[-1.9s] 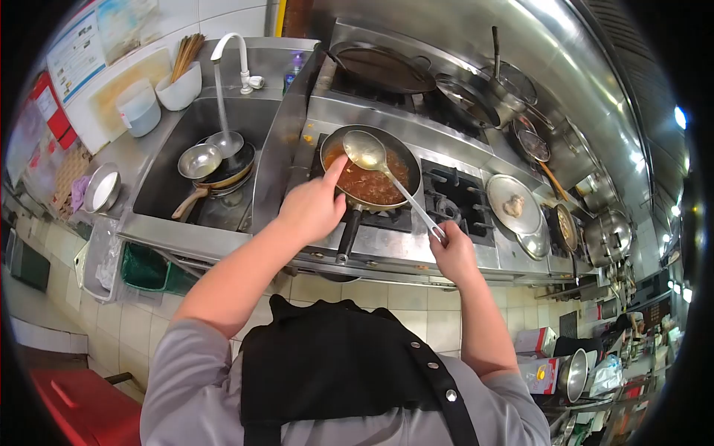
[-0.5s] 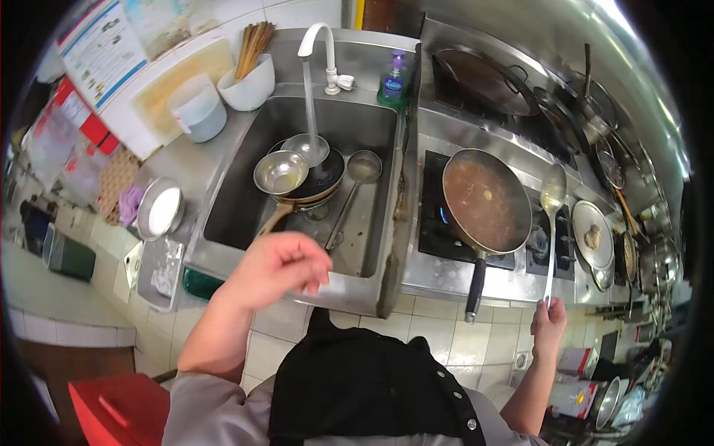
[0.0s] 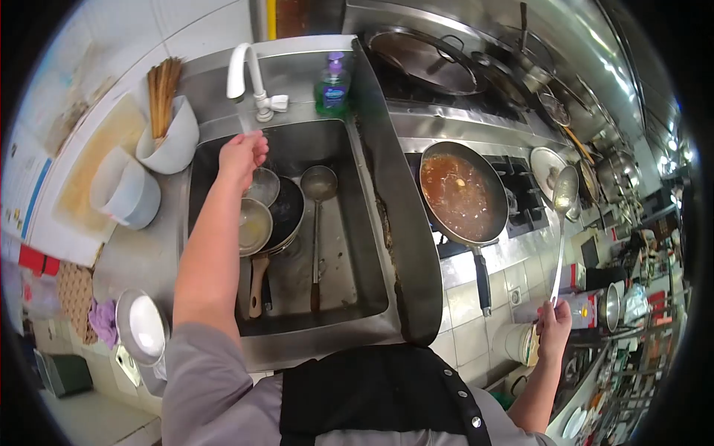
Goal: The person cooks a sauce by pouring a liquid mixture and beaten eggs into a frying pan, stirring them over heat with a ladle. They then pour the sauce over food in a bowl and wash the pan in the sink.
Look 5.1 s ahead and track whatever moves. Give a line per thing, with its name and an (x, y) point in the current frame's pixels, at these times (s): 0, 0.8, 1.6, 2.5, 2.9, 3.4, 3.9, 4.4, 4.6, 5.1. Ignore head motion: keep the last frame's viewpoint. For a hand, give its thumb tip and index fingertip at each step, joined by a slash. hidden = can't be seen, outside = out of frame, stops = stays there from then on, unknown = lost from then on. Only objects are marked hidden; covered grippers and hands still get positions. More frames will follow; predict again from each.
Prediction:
long metal ladle: (561, 221) (551, 205) (562, 227) (571, 282) (582, 266) (574, 280) (580, 272) (585, 237) (565, 217) (507, 162)
left hand: (257, 132)/(259, 135) (372, 285)/(446, 344) (253, 117)/(258, 122) (277, 91)/(279, 102) (278, 187)/(268, 165) (538, 333)/(505, 289) (483, 296)/(458, 288) (487, 272)/(483, 282) (487, 271)/(482, 282) (463, 308)/(461, 325)
right hand: (549, 301)/(549, 306) (544, 281)/(545, 287) (549, 299)/(549, 305) (546, 344)/(545, 350) (563, 323)/(559, 329) (566, 325)/(565, 328) (572, 318)/(570, 320) (581, 289)/(580, 293) (572, 267)/(573, 270) (547, 189)/(543, 179)

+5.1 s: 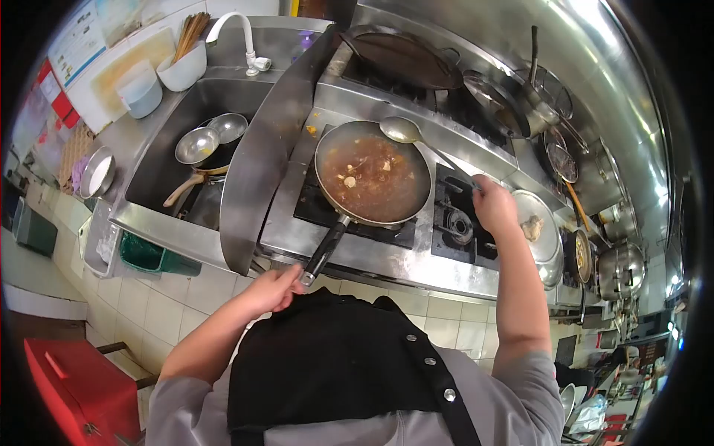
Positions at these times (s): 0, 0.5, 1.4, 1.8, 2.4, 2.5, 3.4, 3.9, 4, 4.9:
long metal ladle: (427, 145) (390, 159) (422, 159) (412, 175) (414, 195) (414, 186) (419, 153) (403, 155) (401, 151) (426, 147)
left hand: (298, 266)/(299, 293) (238, 318)/(232, 333) (220, 311)/(217, 325) (222, 308)/(218, 322) (223, 307)/(219, 321) (224, 309)/(219, 322) (222, 312)/(217, 325) (222, 320)/(216, 334) (221, 317)/(217, 332) (336, 243)/(340, 257)
right hand: (478, 193)/(477, 181) (445, 186)/(443, 177) (467, 196)/(471, 188) (459, 210)/(462, 205) (472, 227)/(476, 220) (473, 225)/(477, 219) (467, 186)/(473, 183) (453, 185)/(459, 183) (447, 182)/(452, 180) (475, 192)/(467, 172)

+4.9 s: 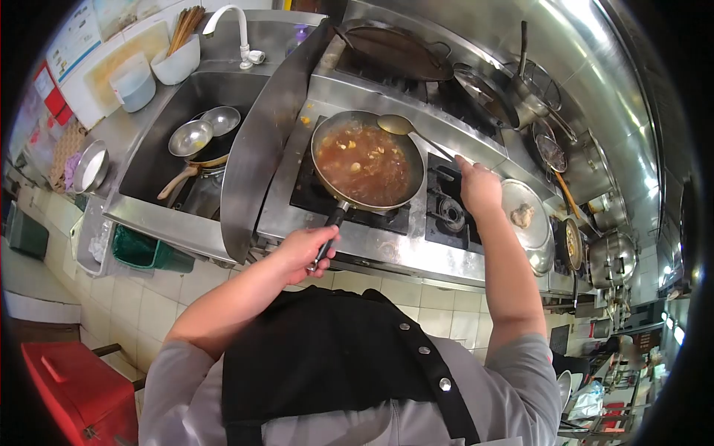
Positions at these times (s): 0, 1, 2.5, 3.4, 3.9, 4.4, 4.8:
long metal ladle: (419, 135) (407, 162) (402, 166) (417, 148) (404, 178) (411, 146) (387, 156)
right hand: (467, 178)/(460, 159) (450, 195)/(445, 182) (445, 196)/(441, 186) (470, 181)/(466, 171) (453, 204)/(451, 194) (466, 179)/(463, 169) (431, 184)/(428, 177)

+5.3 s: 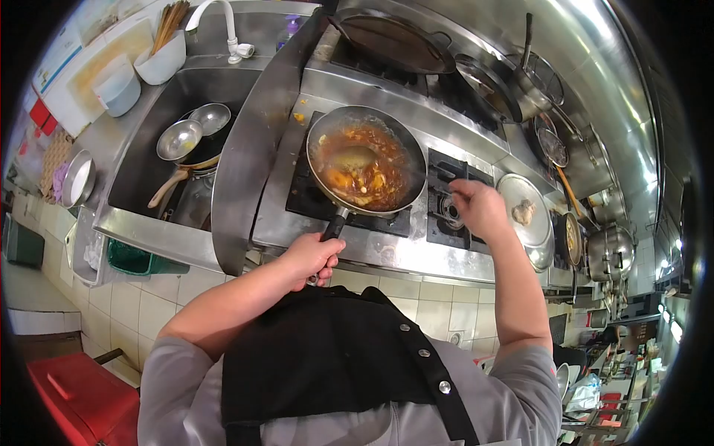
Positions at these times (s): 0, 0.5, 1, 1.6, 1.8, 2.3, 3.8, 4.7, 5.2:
long metal ladle: (393, 169) (395, 163) (406, 153) (426, 183) (417, 196) (415, 153) (502, 404) outside outside
frying pan with black handle: (366, 162) (366, 162) (367, 161) (366, 161) (367, 162) (368, 161) (510, 370) outside outside
left hand: (344, 241)/(336, 251) (348, 240)/(336, 250) (349, 238)/(336, 250) (347, 235)/(338, 250) (347, 235)/(339, 250) (349, 244)/(338, 249) (431, 403)/(429, 405) outside outside
right hand: (457, 197)/(453, 188) (442, 193)/(441, 187) (463, 188)/(460, 180) (486, 203)/(481, 196) (478, 214)/(475, 205) (451, 182)/(453, 183) (497, 430)/(497, 424) outside outside

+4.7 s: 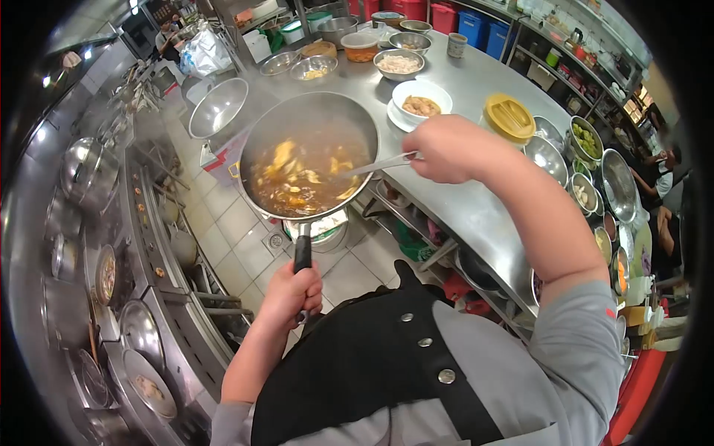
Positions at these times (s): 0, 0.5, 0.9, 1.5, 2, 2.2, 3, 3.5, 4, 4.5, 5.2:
long metal ladle: (366, 168) (407, 47) (433, 34) (444, 57) (450, 75) (448, 72) (455, 49) (451, 74) (452, 74) (452, 46) (434, 74)
frying pan with black handle: (309, 158) (361, 76) (379, 50) (391, 40) (400, 43) (399, 40) (398, 42) (401, 41) (403, 41) (402, 41) (408, 44)
left hand: (317, 273)/(314, 272) (353, 165)/(350, 165) (360, 121)/(357, 119) (375, 103)/(372, 103) (382, 104)/(379, 104) stops
right hand: (423, 160)/(421, 155) (473, 67)/(471, 64) (487, 55)/(488, 52) (490, 64)/(490, 64) (493, 79)/(495, 83) (500, 80)/(502, 84) (503, 65)/(506, 66) (493, 80)/(494, 83) (502, 81)/(505, 84) (500, 61)/(504, 63) (487, 79)/(491, 82)

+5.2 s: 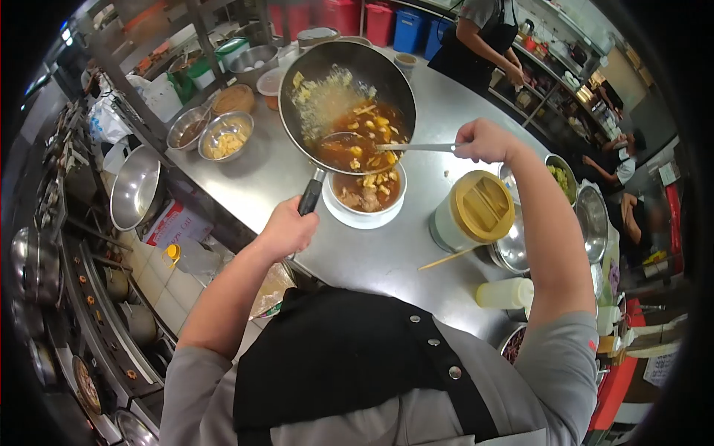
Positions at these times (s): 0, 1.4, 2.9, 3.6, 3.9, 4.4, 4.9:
long metal ladle: (385, 147) (407, 138) (424, 115) (397, 146) (406, 150) (410, 145) (418, 139)
right hand: (460, 154)/(463, 153) (477, 150)/(483, 150) (502, 142)/(508, 139) (471, 156)/(476, 155) (482, 161)/(490, 161) (494, 161)/(500, 159) (506, 159)/(513, 158)

